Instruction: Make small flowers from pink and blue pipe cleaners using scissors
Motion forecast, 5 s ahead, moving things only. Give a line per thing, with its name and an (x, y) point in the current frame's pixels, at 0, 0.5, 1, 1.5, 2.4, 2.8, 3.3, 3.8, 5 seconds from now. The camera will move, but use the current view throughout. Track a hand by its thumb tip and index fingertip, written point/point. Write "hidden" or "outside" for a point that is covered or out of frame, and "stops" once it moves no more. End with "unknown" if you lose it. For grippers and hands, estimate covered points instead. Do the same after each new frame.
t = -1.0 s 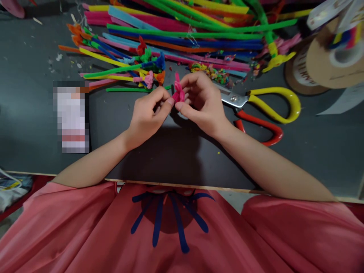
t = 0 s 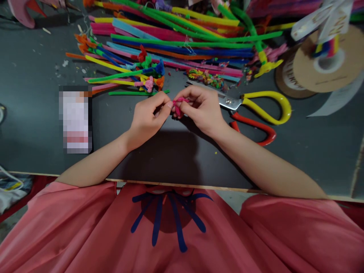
pink pipe cleaner flower: (178, 105) (181, 103) (185, 95) (176, 96) (176, 99) (175, 97) (175, 93) stops
left hand: (171, 102)/(166, 112) (179, 105)/(173, 113) (179, 103)/(175, 80) (175, 95)/(173, 92) (176, 98)/(176, 99) (178, 99)/(178, 93) (175, 97)/(177, 88) (174, 95)/(177, 87) (173, 95)/(173, 88)
right hand: (174, 104)/(175, 104) (174, 102)/(178, 103) (185, 91)/(187, 91) (178, 105)/(179, 88) (178, 101)/(184, 102) (183, 97)/(183, 97) (185, 97)/(187, 90) (183, 96)/(183, 92) (182, 94)/(184, 97)

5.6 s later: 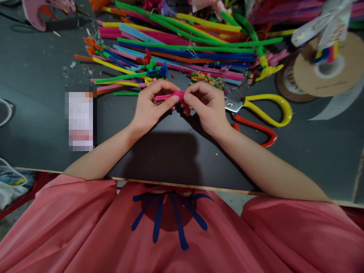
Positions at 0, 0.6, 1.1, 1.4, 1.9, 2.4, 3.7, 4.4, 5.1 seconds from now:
left hand: (181, 98)/(179, 94) (180, 100)/(181, 90) (177, 95)/(180, 92) (176, 93)/(181, 92) (174, 92)/(182, 91) (178, 96)/(182, 91) (181, 100)/(182, 98) (180, 100)/(181, 100) (175, 97)/(177, 96)
right hand: (183, 94)/(185, 101) (185, 94)/(186, 96) (188, 96)/(186, 90) (188, 96)/(184, 92) (187, 98)/(182, 91) (190, 94)/(185, 89) (184, 100)/(184, 98) (182, 101)/(183, 100) (188, 93)/(188, 93)

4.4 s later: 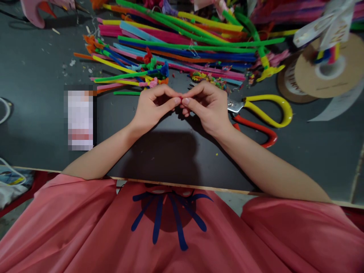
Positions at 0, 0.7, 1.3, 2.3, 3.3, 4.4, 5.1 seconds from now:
left hand: (181, 100)/(182, 100) (176, 97)/(177, 95) (179, 98)/(177, 91) (179, 100)/(179, 93) (183, 103)/(176, 106) (184, 104)/(177, 110) (184, 103)/(177, 111)
right hand: (183, 101)/(184, 100) (189, 93)/(189, 93) (189, 93)/(186, 92) (185, 100)/(184, 93) (182, 101)/(181, 93) (184, 99)/(180, 96) (185, 101)/(181, 99)

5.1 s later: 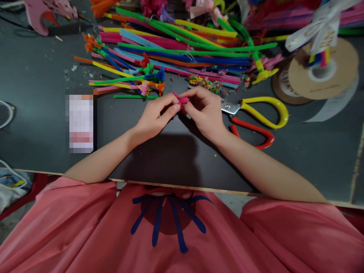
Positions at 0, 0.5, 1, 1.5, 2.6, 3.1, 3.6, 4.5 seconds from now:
right hand: (182, 104)/(179, 102) (182, 103)/(178, 102) (181, 103)/(178, 102) (181, 102)/(179, 103) (180, 103)/(178, 103) (180, 102)/(180, 100) (181, 102)/(178, 95) (180, 103)/(172, 99)

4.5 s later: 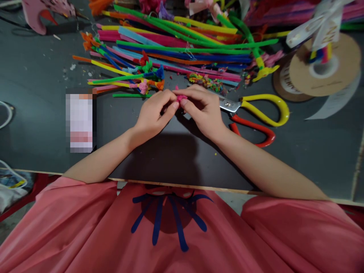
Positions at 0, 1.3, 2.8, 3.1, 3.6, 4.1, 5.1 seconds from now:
left hand: (178, 105)/(174, 110) (180, 106)/(178, 112) (180, 105)/(177, 111) (178, 103)/(177, 111) (176, 97)/(175, 107) (180, 101)/(176, 109) (180, 104)/(174, 109)
right hand: (179, 101)/(172, 97) (181, 98)/(181, 100) (180, 99)/(182, 101) (180, 100)/(182, 101) (180, 102)/(178, 92) (181, 99)/(178, 93) (178, 98)/(179, 100)

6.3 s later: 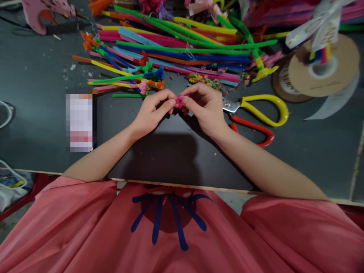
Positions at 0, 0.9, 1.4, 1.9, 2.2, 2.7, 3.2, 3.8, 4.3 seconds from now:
left hand: (178, 101)/(175, 110) (179, 100)/(172, 107) (180, 106)/(172, 110) (178, 103)/(176, 110) (178, 102)/(176, 110) (178, 101)/(175, 110) (176, 99)/(174, 109) (174, 96)/(174, 95) (179, 102)/(173, 101)

